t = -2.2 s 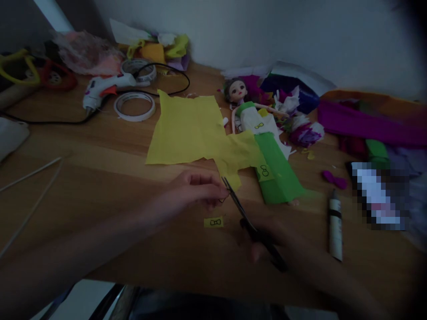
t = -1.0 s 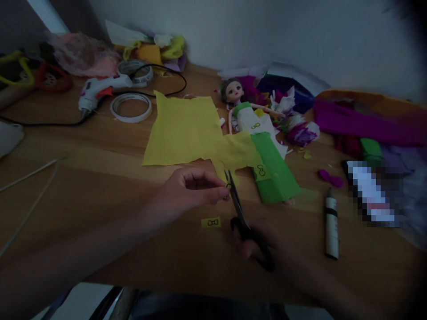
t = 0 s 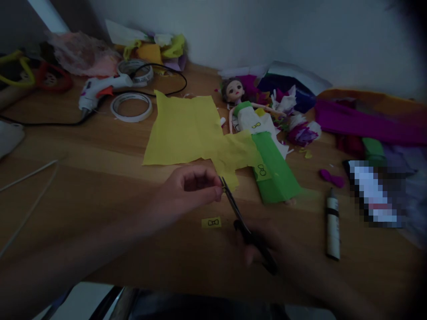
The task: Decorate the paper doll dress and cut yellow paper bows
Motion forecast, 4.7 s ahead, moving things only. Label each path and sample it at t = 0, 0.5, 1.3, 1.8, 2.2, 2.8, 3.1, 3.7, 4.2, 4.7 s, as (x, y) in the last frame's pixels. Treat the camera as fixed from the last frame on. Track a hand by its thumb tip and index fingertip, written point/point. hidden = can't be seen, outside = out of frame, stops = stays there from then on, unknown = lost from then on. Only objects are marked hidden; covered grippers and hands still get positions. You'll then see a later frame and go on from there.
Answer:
small yellow paper bow cutout: (223, 188) (222, 188) (221, 188) (220, 187) (219, 187) (214, 181) (216, 178) (215, 179) stops
left hand: (227, 191)/(220, 192) (226, 190)/(218, 191) (224, 187)/(216, 190) (223, 187)/(215, 191) (224, 186)/(216, 189) (227, 188)/(219, 188) (224, 187)/(216, 190) (223, 187)/(215, 191) (222, 188)/(215, 191) (222, 189)/(210, 195)

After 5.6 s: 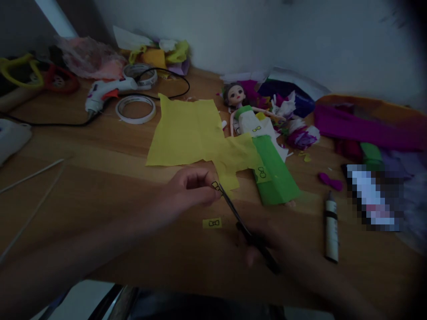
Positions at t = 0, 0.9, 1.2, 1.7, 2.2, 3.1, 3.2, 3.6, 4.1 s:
left hand: (225, 194)/(208, 199) (224, 195)/(208, 199) (224, 195)/(208, 199) (222, 196)/(205, 199) (225, 189)/(217, 193) (228, 191)/(213, 197) (228, 192)/(213, 197) (227, 190)/(210, 199) (229, 195)/(212, 201)

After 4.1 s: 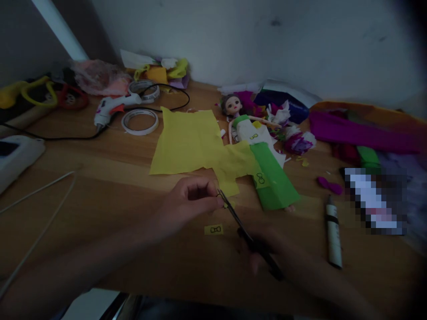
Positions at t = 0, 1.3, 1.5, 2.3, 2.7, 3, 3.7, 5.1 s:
small yellow paper bow cutout: (222, 199) (223, 202) (223, 203) (223, 205) (223, 204) (223, 203) (223, 203) (224, 210)
left hand: (229, 202)/(212, 207) (230, 205)/(213, 207) (228, 206)/(212, 208) (228, 208)/(212, 208) (229, 207)/(211, 208) (229, 206)/(212, 207) (228, 204)/(211, 207) (228, 218)/(218, 219)
right hand: (239, 247)/(243, 265) (247, 251)/(243, 270) (246, 252)/(244, 269) (242, 255)/(244, 269) (244, 257)/(245, 272) (246, 255)/(245, 271) (247, 256)/(247, 273) (250, 257)/(248, 278)

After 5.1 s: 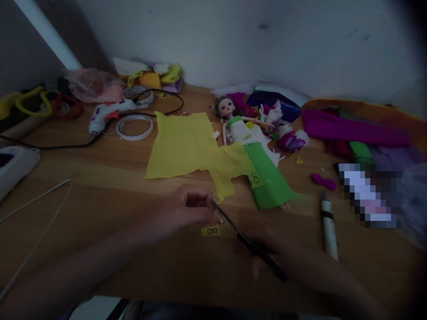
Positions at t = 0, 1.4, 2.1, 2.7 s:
black scissors: (247, 241) (259, 214) (273, 194) (264, 125)
small yellow paper bow cutout: (218, 212) (222, 199) (239, 203) hidden
left hand: (222, 219)/(213, 220) (226, 203)/(217, 210) (229, 213)/(226, 212) (213, 193)/(217, 197)
right hand: (246, 257)/(245, 277) (242, 225)/(246, 232) (242, 204)/(245, 207) (252, 130)/(253, 130)

